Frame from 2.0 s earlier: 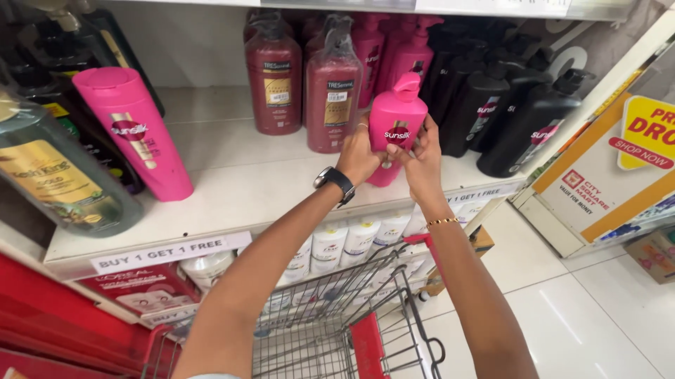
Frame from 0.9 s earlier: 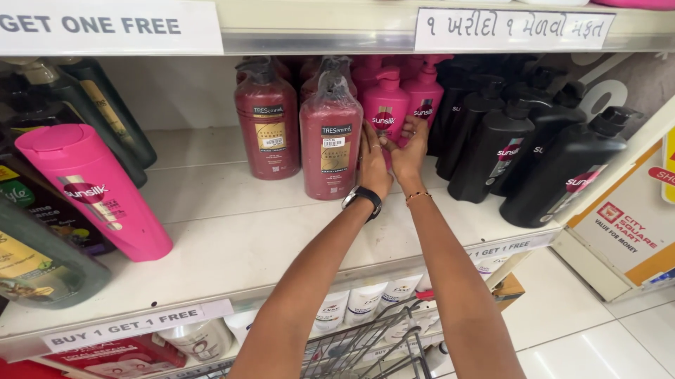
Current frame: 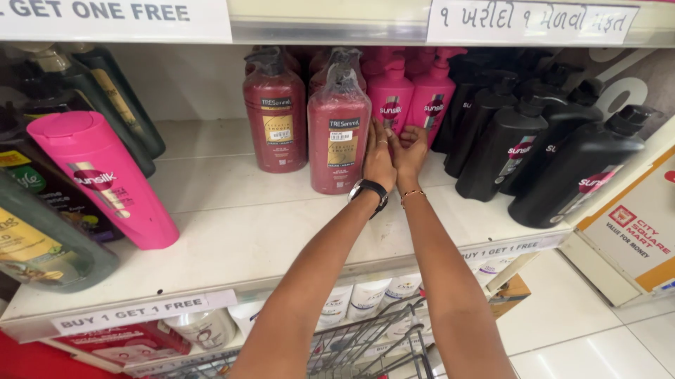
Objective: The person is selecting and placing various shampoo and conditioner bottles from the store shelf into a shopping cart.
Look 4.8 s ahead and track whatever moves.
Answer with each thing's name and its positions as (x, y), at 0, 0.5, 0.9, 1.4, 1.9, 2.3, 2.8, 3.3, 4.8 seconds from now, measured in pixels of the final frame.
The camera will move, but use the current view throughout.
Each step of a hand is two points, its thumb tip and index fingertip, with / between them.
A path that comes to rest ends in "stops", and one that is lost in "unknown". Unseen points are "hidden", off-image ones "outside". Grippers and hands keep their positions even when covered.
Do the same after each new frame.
pink Sunsilk pump bottle: hidden hidden outside outside outside outside outside outside (350, 324)
left hand: (387, 153)/(375, 117) (394, 208)/(381, 145) (338, 310)/(306, 229) outside/(163, 363) outside outside outside outside outside/(290, 295)
right hand: (386, 132)/(406, 129) (391, 153)/(415, 142) (325, 240)/(359, 208) (188, 378)/(209, 337) outside outside outside outside (349, 374)/(396, 304)

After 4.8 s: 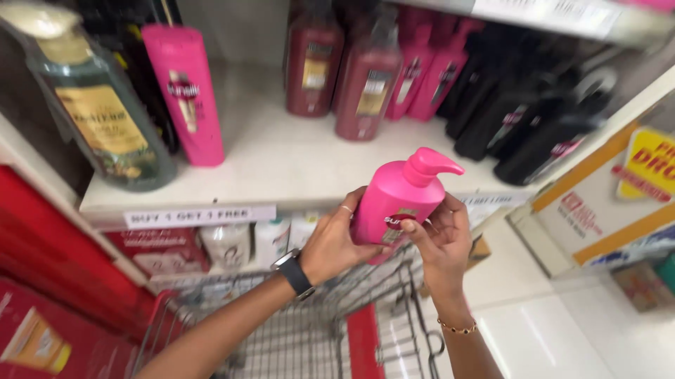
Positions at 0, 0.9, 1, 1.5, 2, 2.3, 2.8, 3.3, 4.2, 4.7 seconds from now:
pink Sunsilk pump bottle: (398, 208) (447, 111) (449, 104) (450, 93) (449, 92) (449, 92) (438, 102) stops
left hand: (387, 249)/(367, 184) (441, 138)/(428, 104) (442, 129)/(429, 97) (434, 118)/(429, 83) (432, 113)/(425, 84) (425, 117)/(420, 95) (421, 145)/(412, 95) (309, 247)/(283, 173) (185, 378)/(178, 326) (192, 356)/(194, 323)
right hand: (407, 222)/(432, 191) (441, 112)/(488, 91) (441, 108)/(489, 85) (442, 100)/(484, 75) (436, 104)/(472, 91) (435, 106)/(470, 94) (439, 117)/(470, 106) (316, 213)/(351, 178) (196, 369)/(203, 320) (197, 350)/(197, 320)

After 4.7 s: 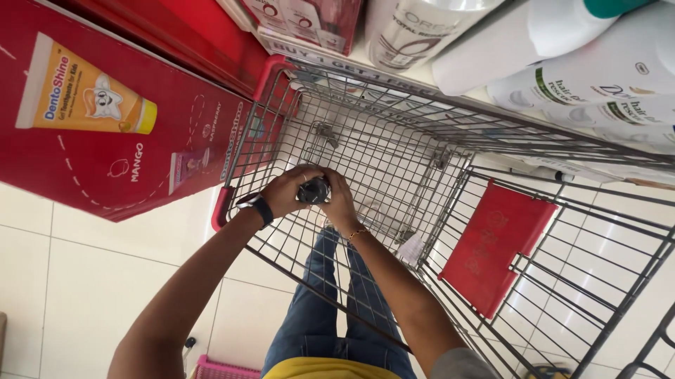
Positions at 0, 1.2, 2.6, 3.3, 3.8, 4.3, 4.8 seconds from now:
black Nyle pump bottle: (312, 189) (588, 314) hidden hidden hidden hidden hidden
left hand: (310, 208)/(321, 173) outside unknown
right hand: (313, 199)/(322, 167) (514, 342)/(593, 284) unknown

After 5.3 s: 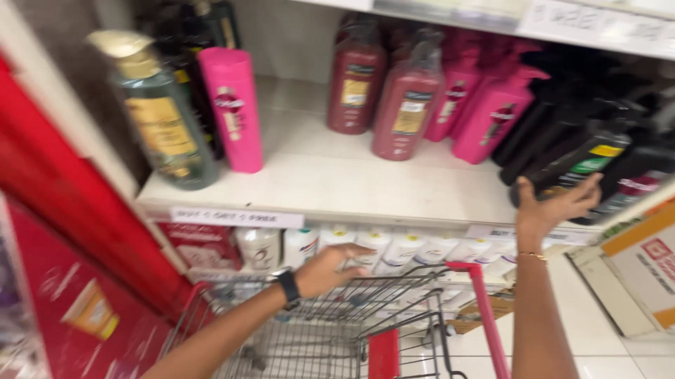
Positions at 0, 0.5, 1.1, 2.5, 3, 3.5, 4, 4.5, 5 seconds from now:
black Nyle pump bottle: (575, 163) (462, 214) stops
slim pink Sunsilk flip-cap bottle: (233, 109) (233, 109) (235, 104) (303, 322) (332, 328) (337, 330) (332, 331) (286, 355) (286, 355)
left hand: (365, 271)/(373, 251) (233, 245)/(235, 225) (194, 205)/(185, 174) (295, 335)/(291, 306) (323, 342)/(324, 316) (324, 349)/(328, 320) (318, 357)/(325, 321) (243, 337)/(229, 291) (160, 243)/(95, 196)
right hand: (518, 185)/(601, 177) (285, 172)/(318, 135) (206, 132)/(233, 106) (292, 343)/(297, 329) (317, 333)/(327, 319) (324, 336)/(332, 322) (323, 343)/(343, 313) (291, 333)/(321, 296) (162, 230)/(195, 179)

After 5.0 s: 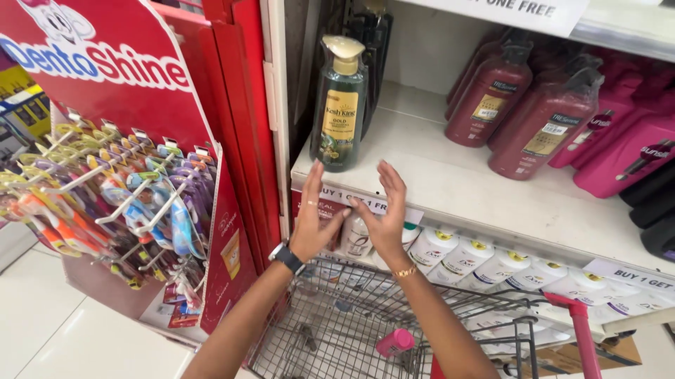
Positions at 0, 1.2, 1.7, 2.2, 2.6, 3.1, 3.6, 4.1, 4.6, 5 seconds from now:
green Kesh King bottle with gold pump: (340, 111) (347, 119) (369, 171) (382, 279) (391, 323) (393, 327) (392, 327) (379, 336) stops
left hand: (346, 211)/(317, 164) (350, 145)/(319, 105) (360, 203)/(338, 160) (381, 298)/(361, 260) (389, 324)/(383, 298) (388, 316)/(390, 297) (387, 313)/(390, 294) (377, 322)/(380, 298) (369, 273)/(364, 246) (360, 167)/(344, 133)
right hand: (351, 201)/(387, 165) (330, 130)/(363, 94) (352, 197)/(386, 146) (372, 283)/(392, 247) (389, 314)/(400, 290) (392, 310)/(400, 293) (391, 311)/(401, 291) (389, 317)/(416, 293) (373, 271)/(403, 241) (369, 157)/(397, 128)

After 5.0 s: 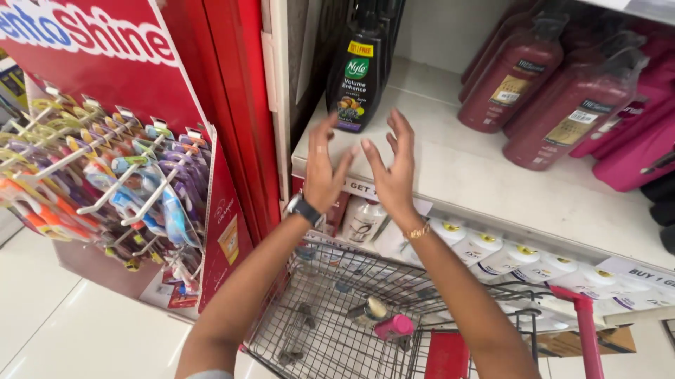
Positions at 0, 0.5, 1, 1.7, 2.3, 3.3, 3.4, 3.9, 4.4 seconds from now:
black Nyle pump bottle: (356, 76) (356, 77) (357, 84) (401, 156) (399, 306) (404, 332) (405, 334) (388, 348) (388, 348)
left hand: (355, 153)/(338, 115) (360, 60)/(324, 33) (363, 78)/(337, 44) (409, 177)/(381, 111) (397, 324)/(397, 288) (398, 342)/(404, 319) (398, 343)/(405, 319) (373, 335)/(373, 314) (366, 234)/(365, 208)
right hand: (365, 143)/(397, 111) (360, 77)/(385, 44) (355, 91)/(378, 57) (397, 183)/(434, 142) (392, 327)/(408, 296) (401, 341)/(410, 321) (404, 345)/(413, 324) (415, 341)/(429, 319) (383, 221)/(404, 197)

